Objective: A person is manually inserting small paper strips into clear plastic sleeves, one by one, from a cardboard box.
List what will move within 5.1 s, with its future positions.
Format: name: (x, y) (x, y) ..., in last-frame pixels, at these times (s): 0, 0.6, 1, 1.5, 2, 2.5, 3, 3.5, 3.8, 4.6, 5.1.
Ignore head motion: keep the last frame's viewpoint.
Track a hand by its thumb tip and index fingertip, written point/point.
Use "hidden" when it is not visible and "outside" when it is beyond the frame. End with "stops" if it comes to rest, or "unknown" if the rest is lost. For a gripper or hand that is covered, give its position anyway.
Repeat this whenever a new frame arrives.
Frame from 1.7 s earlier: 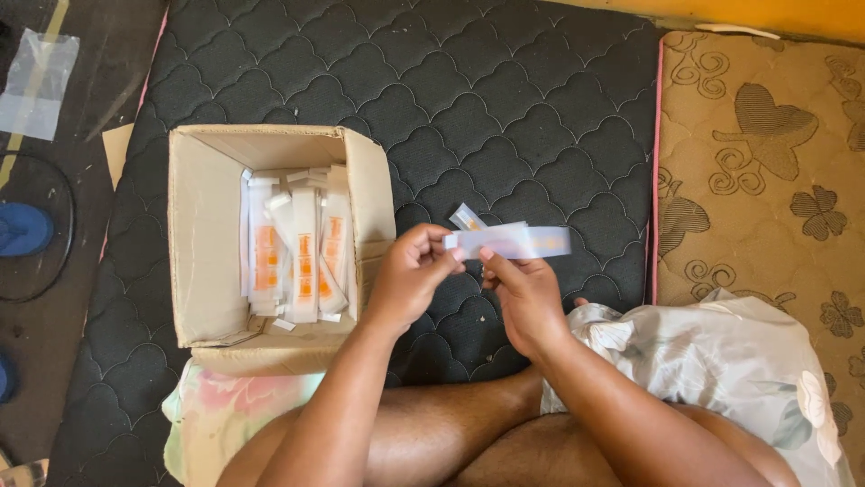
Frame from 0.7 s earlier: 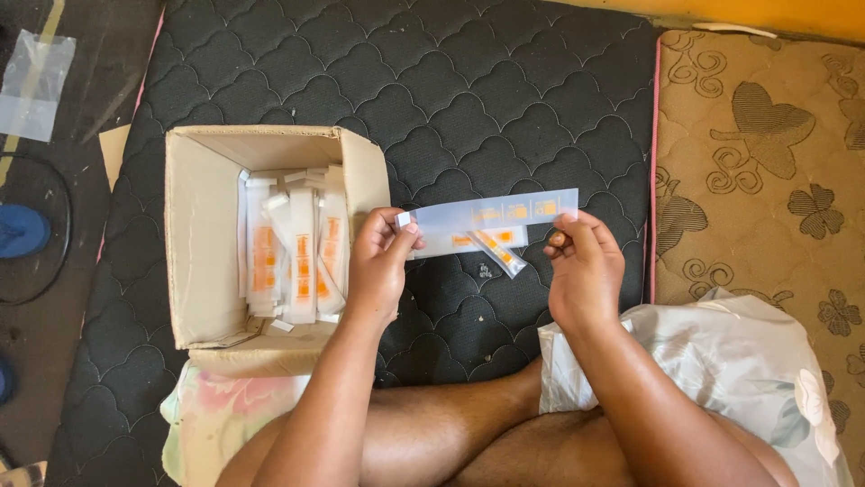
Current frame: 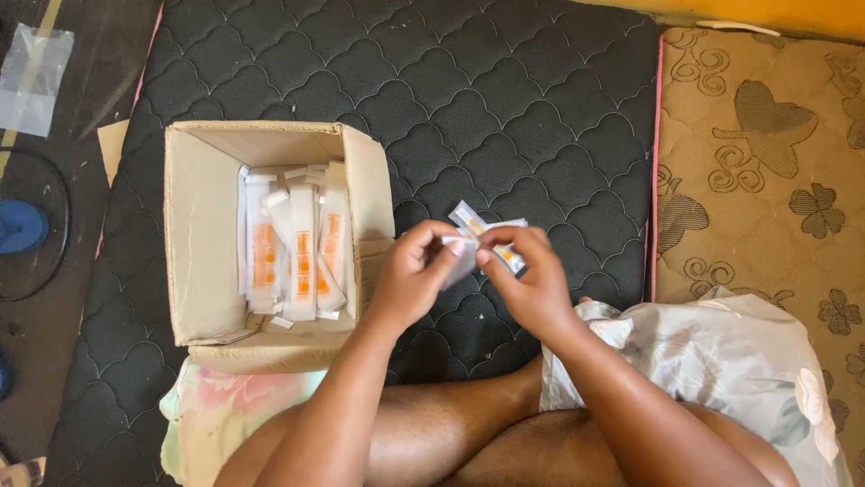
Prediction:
clear plastic sleeve with orange print: (459, 260) (452, 277) (422, 284) (415, 278) (490, 242) (501, 235) (514, 212) (502, 207) (487, 207) (457, 284) (427, 297)
left hand: (458, 245)/(460, 240) (446, 235)/(444, 244) (403, 213)/(401, 226) (393, 208)/(393, 224) (428, 220)/(437, 222) (470, 250)/(466, 250) (434, 235)/(434, 232) (421, 225)/(423, 224) (403, 214)/(408, 218) (455, 241)/(458, 252) (408, 212)/(411, 224)
right hand: (476, 256)/(481, 240) (460, 272)/(461, 274) (442, 324)/(439, 324) (442, 363)/(442, 364) (462, 269)/(454, 285) (477, 253)/(477, 258) (534, 225)/(539, 223) (570, 211)/(579, 211) (552, 218)/(562, 213) (468, 262)/(466, 270) (438, 325)/(440, 325)

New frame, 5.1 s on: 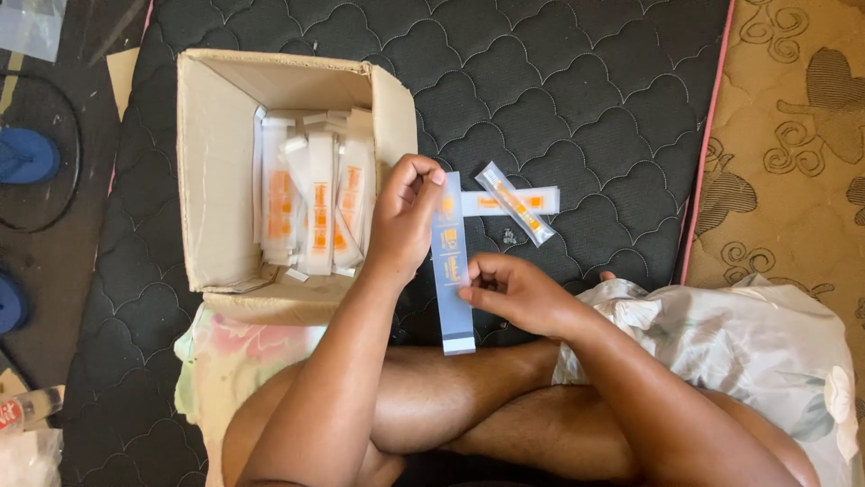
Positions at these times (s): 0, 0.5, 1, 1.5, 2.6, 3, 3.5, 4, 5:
clear plastic sleeve with orange print: (451, 262) (444, 264) (491, 229) (499, 220) (486, 247) (494, 234) (492, 259) (470, 259) (494, 230)
left hand: (439, 169)/(442, 182) (430, 165)/(433, 178) (472, 189)/(450, 166) (472, 248)/(473, 247) (418, 305)/(418, 310) (435, 262)/(442, 263) (481, 230)/(484, 231) (448, 183)/(457, 190) (493, 138)/(498, 140)
right hand: (460, 292)/(462, 292) (457, 341)/(459, 340) (486, 244)/(492, 258) (491, 241)/(496, 247) (568, 212)/(567, 208) (556, 215)/(579, 192) (493, 230)/(489, 234) (480, 266)/(478, 263) (509, 316)/(510, 304)

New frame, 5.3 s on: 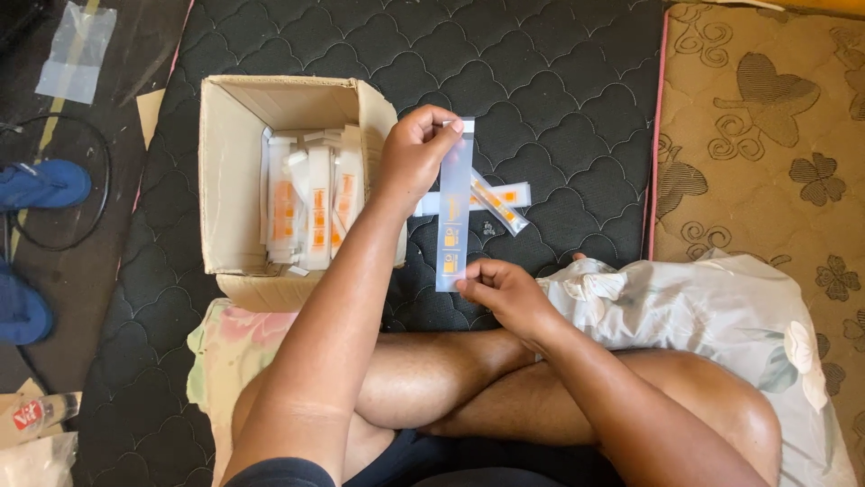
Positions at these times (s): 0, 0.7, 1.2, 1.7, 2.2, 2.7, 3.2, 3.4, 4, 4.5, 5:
clear plastic sleeve with orange print: (454, 206) (471, 219) (489, 193) (491, 176) (491, 170) (487, 170) (481, 171) (481, 172) (461, 226) (460, 262) (444, 264)
left hand: (459, 127)/(466, 127) (460, 239)/(462, 249) (448, 218)/(450, 237) (423, 203)/(425, 217) (418, 202)/(421, 212) (413, 196)/(414, 209) (409, 196)/(409, 207) (410, 196)/(411, 206) (447, 197)/(446, 210) (429, 191)/(433, 199) (414, 185)/(417, 195)
right hand: (455, 285)/(456, 282) (465, 238)/(458, 231) (483, 211)/(481, 208) (541, 176)/(538, 180) (556, 166)/(555, 168) (551, 166)/(553, 169) (547, 172)/(549, 175) (545, 174)/(545, 175) (456, 196)/(453, 209) (468, 246)/(467, 257) (461, 298)/(462, 309)

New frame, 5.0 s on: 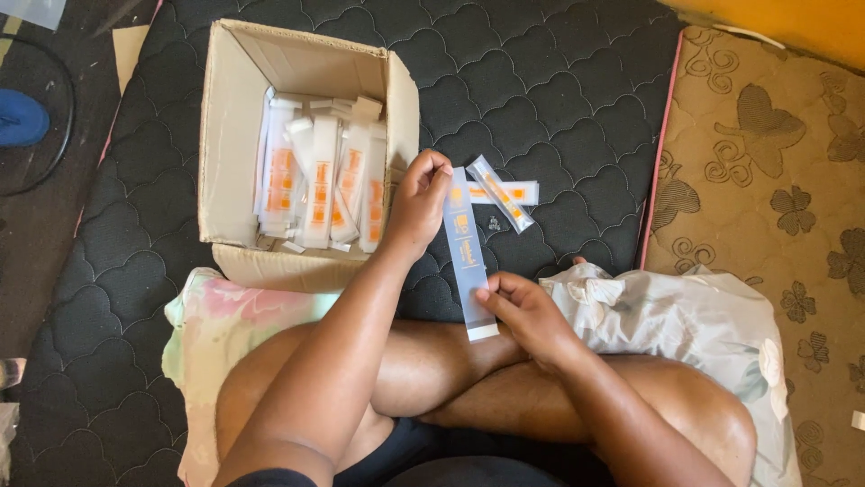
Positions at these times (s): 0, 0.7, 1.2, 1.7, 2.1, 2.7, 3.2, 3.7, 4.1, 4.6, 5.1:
clear plastic sleeve with orange print: (466, 254) (469, 258) (491, 222) (493, 219) (484, 222) (482, 225) (461, 242) (476, 255) (470, 257) (455, 206) (442, 170)
left hand: (446, 169)/(447, 180) (457, 172)/(459, 184) (468, 229)/(462, 229) (473, 250)/(466, 244) (454, 268)/(447, 261) (426, 277)/(423, 271) (406, 290)/(401, 284) (472, 240)/(471, 238) (468, 217)/(466, 222) (440, 132)/(437, 133) (425, 89)/(423, 95)
right hand: (479, 290)/(479, 301) (481, 317)/(483, 331) (492, 245)/(485, 239) (480, 244)/(473, 240) (479, 240)/(475, 235) (509, 219)/(506, 216) (533, 208)/(529, 202) (479, 241)/(474, 240) (477, 239)/(473, 240) (479, 240)/(475, 244) (478, 243)/(479, 253)

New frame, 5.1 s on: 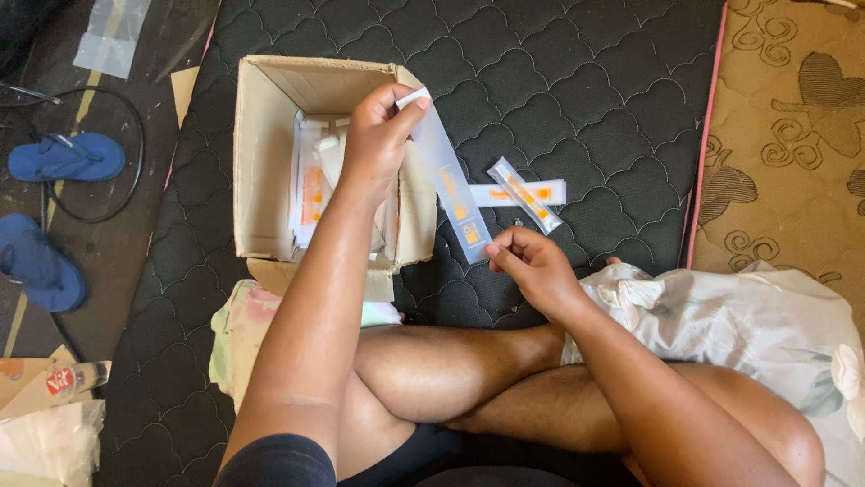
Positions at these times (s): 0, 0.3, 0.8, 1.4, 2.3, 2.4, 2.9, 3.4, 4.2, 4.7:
clear plastic sleeve with orange print: (447, 177) (458, 167) (514, 215) (514, 207) (523, 175) (523, 175) (521, 175) (491, 206) (485, 233) (478, 205)
left hand: (424, 100)/(423, 106) (431, 102)/(431, 104) (480, 225)/(492, 212) (489, 224)/(487, 225) (457, 201)/(457, 197) (457, 202)/(457, 198) (455, 202)/(454, 194) (466, 199)/(471, 196) (477, 161)/(477, 173) (464, 130)/(470, 140)
right hand: (490, 247)/(491, 258) (498, 238)/(501, 232) (513, 229)/(506, 238) (511, 225)/(520, 230) (608, 173)/(609, 172) (611, 171)/(611, 169) (610, 170)/(606, 168) (547, 196)/(551, 169) (497, 229)/(497, 231) (494, 261)/(491, 252)

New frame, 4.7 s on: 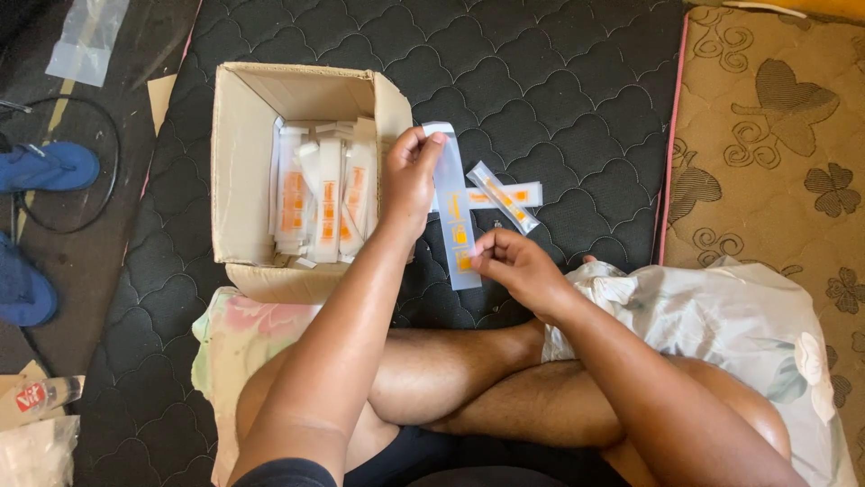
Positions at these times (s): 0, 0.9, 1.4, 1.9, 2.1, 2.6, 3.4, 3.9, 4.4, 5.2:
clear plastic sleeve with orange print: (454, 207) (474, 193) (512, 220) (499, 193) (509, 181) (514, 182) (499, 174) (481, 244) (459, 234) (454, 257)
left hand: (438, 134)/(444, 144) (444, 133)/(431, 121) (483, 246)/(489, 261) (451, 216)/(455, 233) (440, 208)/(445, 225) (441, 205)/(442, 223) (419, 197)/(417, 213) (462, 213)/(454, 228) (433, 185)/(437, 191) (421, 175)/(421, 187)
right hand: (471, 261)/(469, 253) (468, 248)/(461, 247) (488, 243)/(480, 235) (501, 211)/(496, 210) (523, 197)/(516, 196) (550, 191)/(543, 191) (572, 182)/(570, 177) (478, 210)/(472, 214) (465, 236)/(467, 246) (472, 308)/(470, 312)

